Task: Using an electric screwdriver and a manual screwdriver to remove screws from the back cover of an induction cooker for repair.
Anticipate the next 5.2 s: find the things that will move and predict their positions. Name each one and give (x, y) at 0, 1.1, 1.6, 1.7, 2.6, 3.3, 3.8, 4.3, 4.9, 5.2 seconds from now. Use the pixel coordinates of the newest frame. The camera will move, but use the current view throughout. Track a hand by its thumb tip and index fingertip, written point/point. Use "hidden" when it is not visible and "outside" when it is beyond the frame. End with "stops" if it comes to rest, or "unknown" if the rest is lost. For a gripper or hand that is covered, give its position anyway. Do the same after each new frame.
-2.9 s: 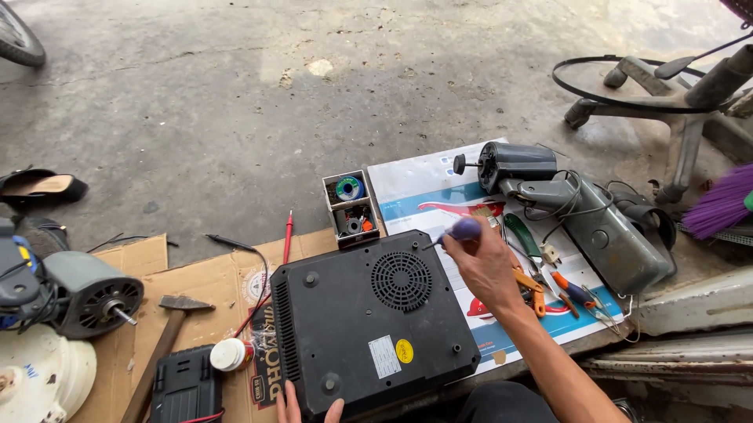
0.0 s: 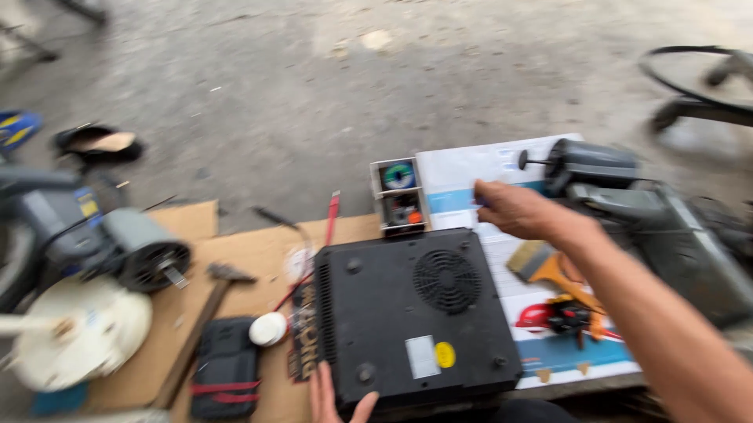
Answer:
purple-handled screwdriver: (480, 202) (491, 217) (494, 201) (496, 197) (484, 201) (483, 195) (488, 199) (492, 194) stops
left hand: (374, 396)/(322, 365) (391, 336)/(369, 307) (502, 210)/(502, 201) (494, 212)/(490, 207) (494, 211)/(474, 209) (487, 218)/(478, 217) (488, 227)/(482, 224) (488, 222)/(478, 219) (477, 221)/(475, 225) (477, 222)/(473, 226)
right hand: (479, 214)/(478, 207) (484, 207)/(505, 208) (497, 212)/(494, 202) (487, 191)/(490, 187) (490, 183)/(501, 187) (481, 193)/(481, 183) (490, 195)/(484, 181) (493, 185)/(492, 184) (495, 187)/(493, 179) (495, 189)/(491, 188)

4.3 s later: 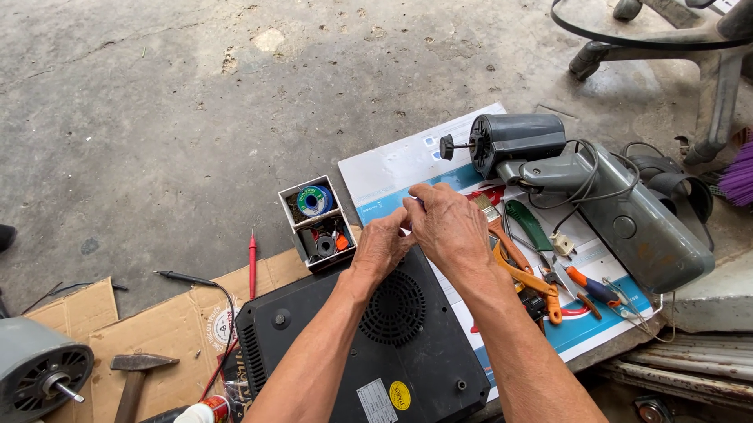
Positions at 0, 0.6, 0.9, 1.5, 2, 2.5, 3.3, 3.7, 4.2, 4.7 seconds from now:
purple-handled screwdriver: (415, 206) (417, 202) (415, 205) (419, 211) (428, 212) (439, 211) (454, 215) (453, 224) (452, 224) (442, 245)
left hand: (422, 233)/(410, 232) (408, 237)/(408, 240) (410, 236)/(407, 242) (408, 238)/(397, 245) (410, 264)/(409, 238) (414, 260)/(411, 244) (416, 262)/(407, 246) (414, 244)/(406, 245) (410, 236)/(404, 241) (239, 320)/(240, 315)
right hand: (408, 201)/(410, 196) (411, 203)/(411, 190) (412, 206)/(411, 202) (396, 199)/(418, 198) (425, 213)/(423, 206) (438, 212)/(435, 203) (450, 215)/(446, 210) (450, 223)/(447, 223) (450, 224)/(449, 223) (440, 240)/(443, 236)

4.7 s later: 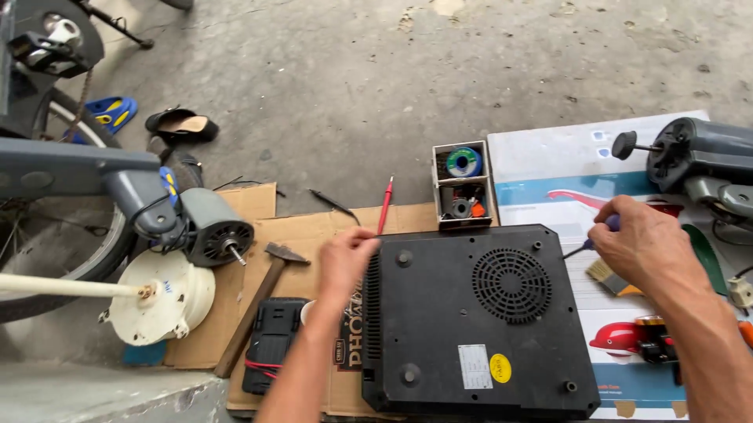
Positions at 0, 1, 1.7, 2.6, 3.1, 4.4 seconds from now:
purple-handled screwdriver: (598, 236) (584, 313) (604, 304) (543, 249) (545, 248) hidden
left hand: (377, 242)/(377, 238) (398, 277)/(392, 258) (406, 262)/(400, 257) (385, 263)/(380, 246) (403, 263)/(400, 254) (365, 241)/(375, 237)
right hand: (600, 229)/(599, 229) (593, 288)/(581, 267) (593, 290)/(583, 272) (524, 249)/(534, 246) (530, 246)/(542, 247) (540, 247)/(549, 249)

